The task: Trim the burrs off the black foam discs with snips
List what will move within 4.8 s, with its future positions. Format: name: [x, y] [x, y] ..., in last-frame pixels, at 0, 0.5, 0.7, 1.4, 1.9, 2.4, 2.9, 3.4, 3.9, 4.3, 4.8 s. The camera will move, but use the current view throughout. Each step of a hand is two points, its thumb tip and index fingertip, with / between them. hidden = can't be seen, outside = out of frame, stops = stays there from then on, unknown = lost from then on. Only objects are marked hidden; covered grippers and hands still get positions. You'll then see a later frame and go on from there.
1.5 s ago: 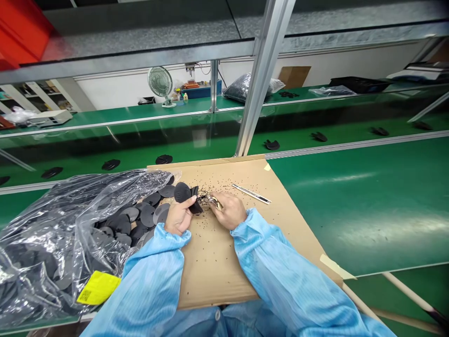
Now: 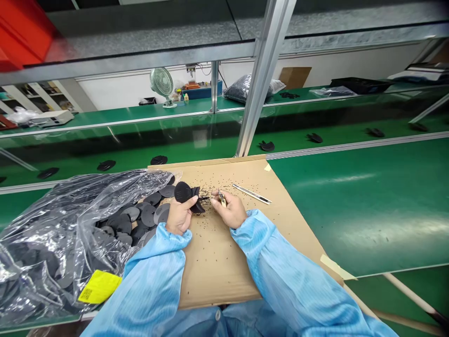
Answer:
metal snips: [220, 198] [223, 202] [234, 196] [214, 201] [213, 202] [213, 202] [214, 202] [217, 199] [226, 194] [226, 194] [232, 198]
curved black plastic piece: [197, 202] [210, 202] [207, 191] [203, 191] [206, 193] [207, 193] [208, 193] [203, 189] [205, 190] [205, 192] [213, 184]
black foam disc: [183, 192] [182, 192] [192, 196] [189, 196] [196, 200] [196, 199] [197, 202] [187, 195] [186, 194] [188, 195] [195, 198]
left hand: [198, 196]/[191, 186] [191, 191]/[192, 192] [197, 193]/[198, 195] [199, 195]/[197, 192] [203, 200]/[201, 192] [202, 200]/[203, 192] [202, 201]/[204, 194] [200, 196]/[197, 193] [199, 197]/[195, 194] [199, 196]/[197, 195] [193, 192]/[199, 193]
right hand: [212, 200]/[211, 195] [216, 199]/[215, 201] [222, 194]/[220, 195] [211, 202]/[213, 201] [211, 204]/[215, 206] [211, 205]/[215, 206] [213, 205]/[216, 208] [213, 200]/[214, 204] [216, 195]/[216, 191] [215, 196]/[217, 197] [222, 194]/[221, 193]

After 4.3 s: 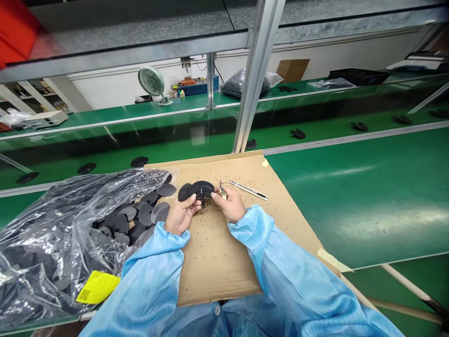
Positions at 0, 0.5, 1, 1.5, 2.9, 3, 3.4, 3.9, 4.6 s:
metal snips: [222, 191] [229, 194] [232, 190] [230, 190] [228, 188] [228, 188] [227, 193] [219, 200] [221, 197]
curved black plastic piece: [202, 189] [210, 181] [213, 177] [211, 178] [212, 195] [212, 191] [210, 194] [205, 205] [210, 202]
black foam disc: [184, 193] [192, 196] [186, 193] [186, 193] [202, 201] [196, 197] [192, 194] [189, 195] [193, 199]
left hand: [196, 194]/[194, 193] [190, 190]/[196, 191] [190, 191]/[189, 192] [193, 193]/[190, 193] [206, 208]/[211, 195] [202, 201]/[204, 192] [200, 197]/[198, 190] [196, 194]/[196, 189] [202, 199]/[199, 193]
right hand: [212, 193]/[214, 194] [218, 191]/[218, 190] stops

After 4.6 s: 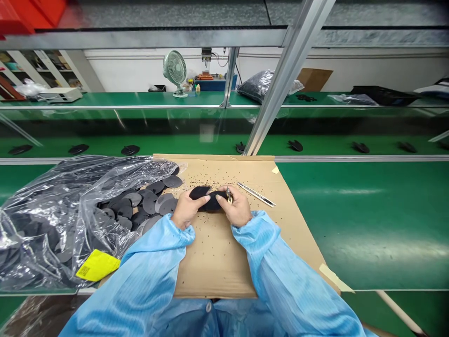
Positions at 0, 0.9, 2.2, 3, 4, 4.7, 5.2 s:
metal snips: [229, 197] [230, 196] [229, 196] [221, 204] [238, 194] [246, 192] [231, 189]
curved black plastic piece: [217, 200] [215, 195] [212, 203] [206, 198] hidden [177, 149] [177, 149]
black foam disc: [200, 195] [200, 194] [205, 197] [205, 197] hidden [177, 148] [177, 148]
curved black plastic piece: [240, 148] [240, 148] [240, 148] [240, 148] [240, 148] [237, 140] [198, 188]
left hand: [210, 196]/[207, 189] [211, 197]/[210, 187] [213, 202]/[209, 196] [209, 192]/[208, 195] [198, 147]/[195, 138] [231, 143]/[229, 140] [193, 185]/[190, 175]
right hand: [218, 196]/[218, 191] [217, 195]/[223, 196] [213, 200]/[220, 197] [212, 202]/[209, 199] [231, 187]/[230, 188] [234, 183]/[244, 182] [223, 188]/[227, 176]

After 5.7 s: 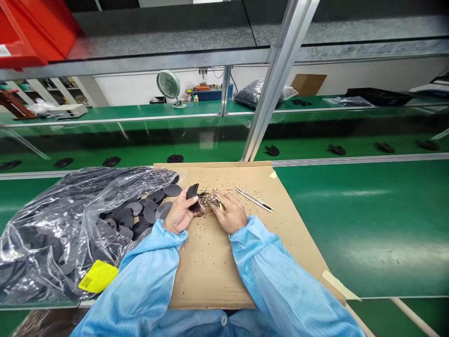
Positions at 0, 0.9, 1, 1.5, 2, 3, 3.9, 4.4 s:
metal snips: [215, 201] [214, 203] [214, 203] [215, 204] [206, 211] stops
curved black plastic piece: [193, 196] [194, 198] [194, 197] [196, 197] [194, 205] [196, 208] stops
right hand: [213, 204]/[212, 193] [217, 208]/[211, 197] [216, 207]/[210, 198] [214, 207]/[210, 197] [207, 215]/[203, 207] [211, 220]/[205, 213] stops

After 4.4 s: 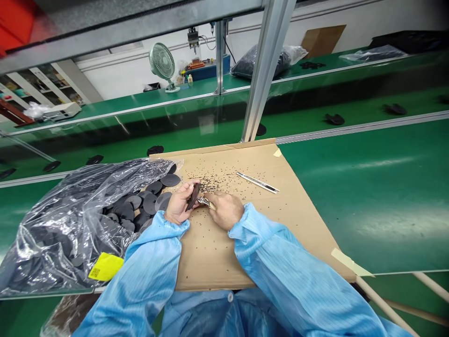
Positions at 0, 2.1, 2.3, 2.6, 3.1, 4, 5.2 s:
metal snips: [206, 201] [162, 189] [176, 170] [212, 157] [220, 179] [216, 179] [204, 195]
curved black plastic piece: [194, 197] hidden [218, 193] [213, 181] [200, 183] [202, 191] [197, 189]
black foam disc: hidden [182, 191] [192, 174] [218, 152] [214, 181] [200, 186] [197, 187]
right hand: [211, 206]/[205, 200] [163, 197]/[159, 193] [167, 178]/[169, 175] [199, 157]/[205, 159] [207, 179]/[211, 180] [200, 185]/[207, 182] [198, 192]/[193, 190]

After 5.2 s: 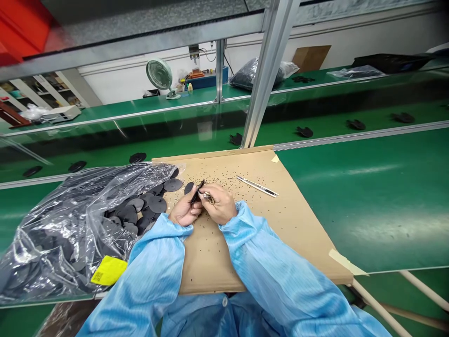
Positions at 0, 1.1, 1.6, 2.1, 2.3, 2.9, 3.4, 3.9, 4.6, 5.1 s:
metal snips: [208, 198] [233, 186] [226, 182] [223, 181] [214, 184] [206, 191] [206, 192] [210, 188] [202, 197] [200, 200]
curved black plastic piece: [197, 193] [178, 147] stops
black foam disc: [198, 191] [178, 146] stops
curved black plastic piece: [236, 139] [235, 140] [225, 159] [206, 193] [193, 189] [185, 190] [185, 189] [187, 185] [186, 190] [189, 194]
left hand: [197, 185]/[200, 192] [236, 143]/[226, 139] unknown
right hand: [202, 195]/[198, 193] [229, 178]/[226, 178] [217, 184]/[229, 176] [213, 181]/[218, 171] [206, 187]/[208, 175] [207, 195]/[202, 184] [211, 197]/[202, 189] [208, 193]/[203, 188] [202, 201]/[197, 194] [204, 204]/[198, 200]

